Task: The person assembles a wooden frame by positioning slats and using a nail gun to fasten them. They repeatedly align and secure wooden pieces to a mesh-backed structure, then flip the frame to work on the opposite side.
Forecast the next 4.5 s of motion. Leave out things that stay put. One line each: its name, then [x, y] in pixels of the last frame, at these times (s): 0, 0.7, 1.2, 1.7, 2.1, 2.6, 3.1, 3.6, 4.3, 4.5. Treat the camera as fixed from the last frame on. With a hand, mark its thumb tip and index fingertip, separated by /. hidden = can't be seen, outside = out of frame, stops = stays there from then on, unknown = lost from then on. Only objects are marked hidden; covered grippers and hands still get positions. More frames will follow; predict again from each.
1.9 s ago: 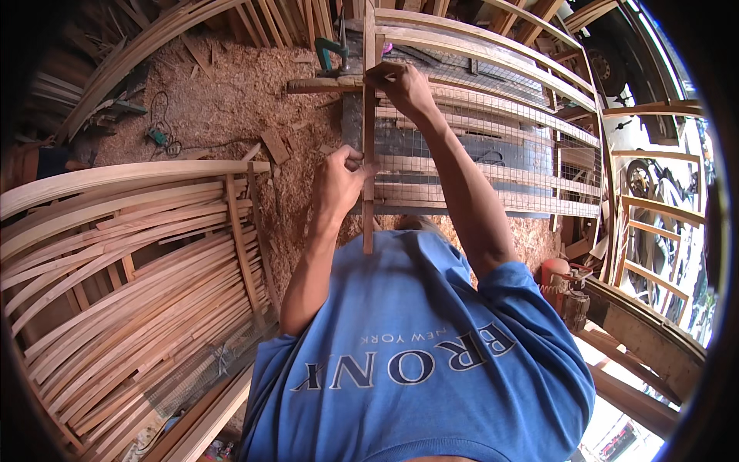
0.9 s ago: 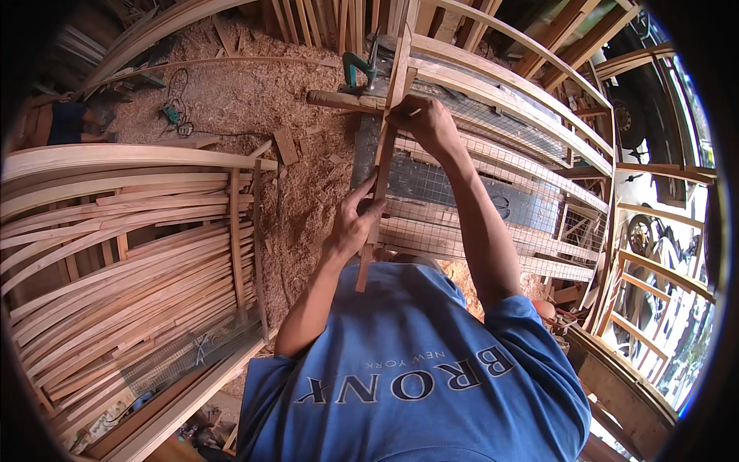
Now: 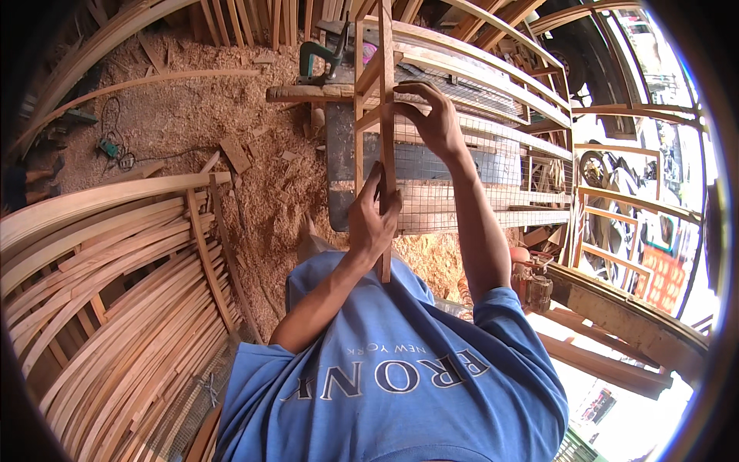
short wooden strip: [389, 159] [353, 149] [350, 156] [354, 160] [340, 155] [341, 157] [375, 160] [379, 163] [377, 156] [386, 158]
left hand: [397, 194]/[379, 167] [376, 181]/[358, 171] [372, 186]/[362, 182] [372, 193]/[362, 185] [366, 191]/[357, 185] [336, 165]/[345, 162] [385, 174]/[365, 162] [388, 177]/[367, 171] [386, 178]/[368, 165] [387, 182]/[374, 170]
right hand: [397, 106]/[398, 93] [413, 112]/[407, 109] [409, 113]/[407, 108] [410, 112]/[402, 109] stops

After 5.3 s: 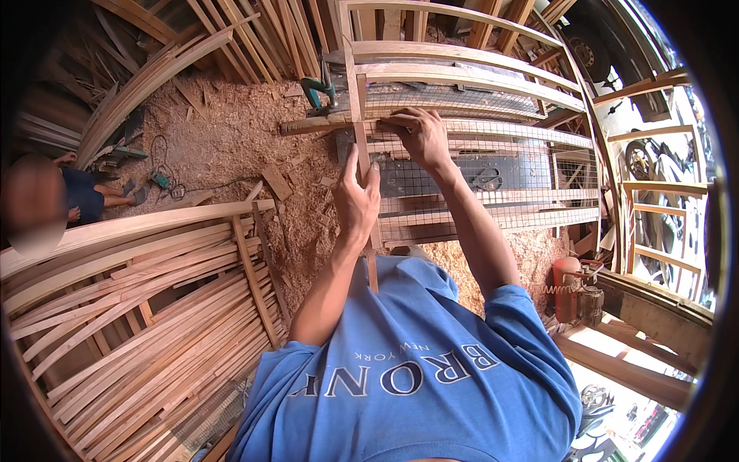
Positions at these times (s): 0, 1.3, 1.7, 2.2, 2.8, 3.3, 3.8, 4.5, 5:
short wooden strip: [367, 179] [365, 177] [367, 180] [367, 183] [365, 182] [370, 179] [356, 178] [309, 167] [336, 194]
left hand: [375, 166]/[355, 147] [376, 163]/[354, 145] [374, 158]/[358, 143] [372, 164]/[354, 141] [372, 162]/[357, 142] [375, 160]/[359, 141] [358, 149]/[365, 144] [328, 134]/[333, 131] [344, 156]/[348, 154]
right hand: [387, 129]/[383, 124] [392, 126]/[381, 123] [387, 124]/[381, 123] [390, 123]/[382, 119] [389, 123]/[382, 119] [370, 129]/[366, 118] [358, 161]/[360, 142] [495, 408]/[492, 401] [502, 410]/[499, 409]

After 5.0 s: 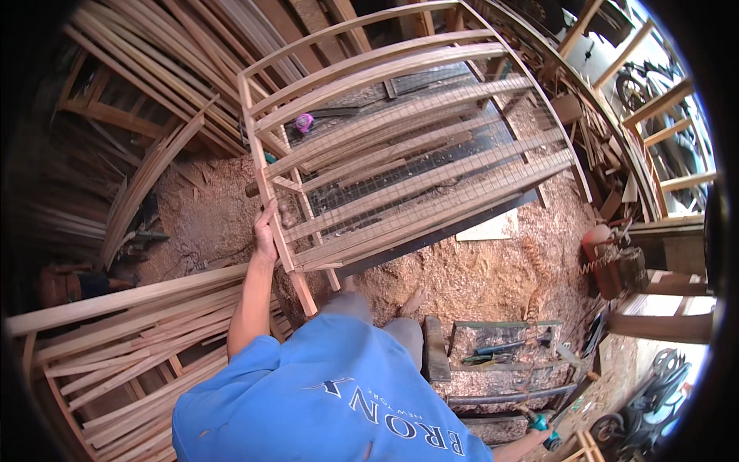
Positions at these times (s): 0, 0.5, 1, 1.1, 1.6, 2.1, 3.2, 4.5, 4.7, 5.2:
short wooden strip: [277, 234] [287, 217] [311, 214] [310, 214] [303, 215] [301, 214] [306, 215] [293, 215] [300, 214] [300, 214]
teal pneumatic nail gun: [543, 429] [505, 336] [226, 172] [223, 172] [227, 172] [224, 172] [230, 274] [232, 245] stops
left hand: [272, 201]/[280, 198] [293, 198]/[302, 202] [310, 199]/[317, 195] [309, 199]/[316, 196] [301, 198]/[308, 196] [301, 199]/[306, 196] [301, 212]/[326, 205] [289, 190]/[304, 181] [296, 191]/[306, 185] [297, 190]/[304, 186]
right hand: [549, 419]/[546, 418] [545, 342]/[555, 326] [271, 182]/[284, 171] [267, 184]/[280, 173] [274, 183]/[286, 174] [275, 184]/[284, 179] [310, 322]/[330, 305] [302, 277]/[321, 254] stops

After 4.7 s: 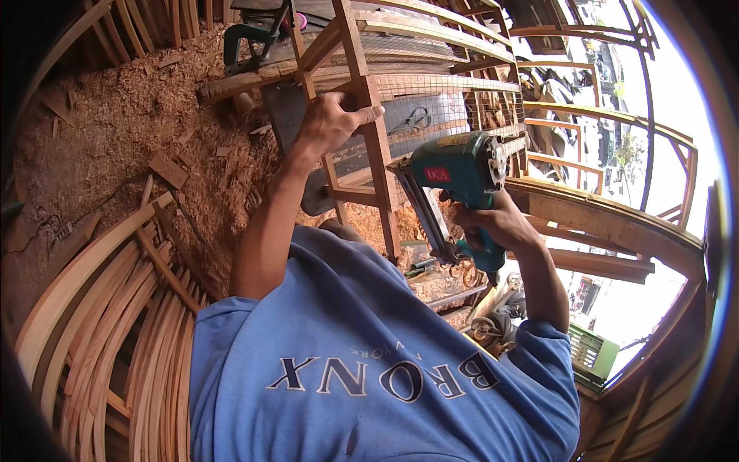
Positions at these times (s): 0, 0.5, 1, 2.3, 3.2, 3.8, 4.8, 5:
teal pneumatic nail gun: [455, 191] [459, 195] [453, 153] [492, 274] [518, 254] [536, 223] [533, 86] [520, 44]
left hand: [380, 115]/[364, 106] [380, 113]/[359, 107] [369, 87]/[341, 96] [370, 131]/[346, 95] [478, 164]/[478, 138] [508, 142]/[504, 121] [506, 132]/[507, 129] [508, 131]/[508, 129]
right hand: [455, 220]/[453, 197] [458, 220]/[457, 198] [455, 179]/[446, 162] [462, 274]/[457, 271] [502, 260]/[496, 258] [530, 225]/[526, 225] [523, 92]/[520, 82] [501, 49]/[502, 35]

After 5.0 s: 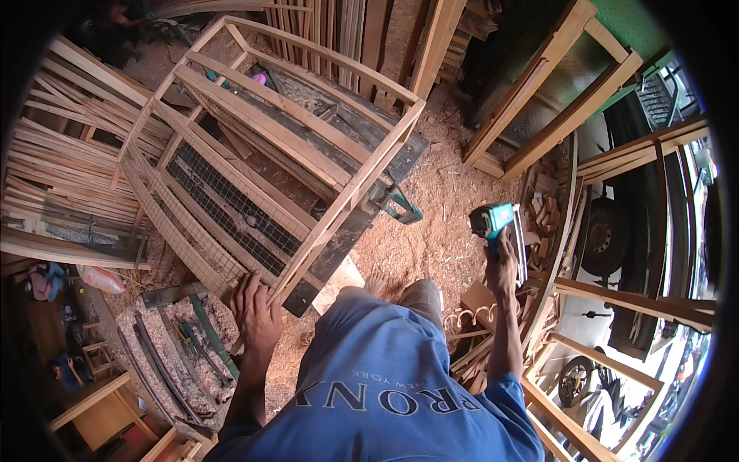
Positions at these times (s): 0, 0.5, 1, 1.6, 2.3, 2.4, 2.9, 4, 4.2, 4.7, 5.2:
teal pneumatic nail gun: [500, 234] [436, 163] [378, 138] [397, 141] stops
short wooden strip: hidden hidden hidden hidden hidden hidden [231, 211] [305, 254] [331, 265] [454, 285] [253, 279]
left hand: [275, 296]/[264, 285] [290, 298]/[273, 297] [434, 352]/[433, 354] [238, 326]/[236, 323] [189, 257]/[191, 251] [176, 253]/[178, 245] [173, 235]/[160, 224] [202, 293]/[192, 282] [222, 317]/[218, 308] [226, 367]/[225, 361] [210, 280]/[206, 263]
right hand: [487, 248]/[503, 224] [438, 182]/[429, 159] [389, 154]/[383, 145] [472, 155]/[476, 151] [347, 291]/[349, 285] [334, 282]/[331, 272] [275, 232]/[272, 221] [331, 265]/[324, 264] [368, 284]/[363, 282] [513, 339]/[515, 318] [282, 244]/[271, 235]

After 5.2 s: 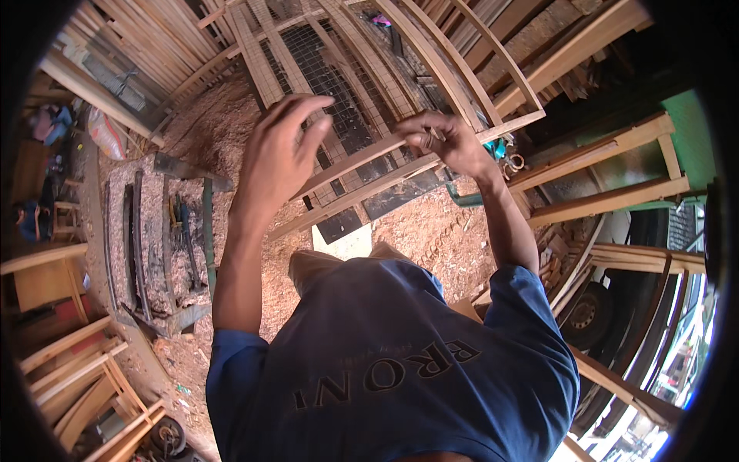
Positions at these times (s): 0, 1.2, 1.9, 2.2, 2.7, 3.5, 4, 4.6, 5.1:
short wooden strip: [350, 164] [384, 181] [382, 179] [379, 174] [382, 178] [379, 174] [381, 177] [386, 178] [381, 188]
left hand: [323, 131]/[324, 114] [385, 189]/[366, 159] [380, 189]/[364, 157] [380, 188]/[366, 156] [374, 187]/[372, 155] [382, 186]/[370, 154] [378, 187]/[383, 159] [387, 188]/[381, 161] [423, 181]/[404, 141]
right hand: [410, 144]/[399, 132] [431, 163]/[423, 153] [429, 162]/[422, 151] [429, 156]/[421, 145] [435, 176]/[424, 136] [421, 169]/[409, 150] [427, 166]/[413, 149] [425, 171]/[417, 154] [431, 173]/[417, 154]

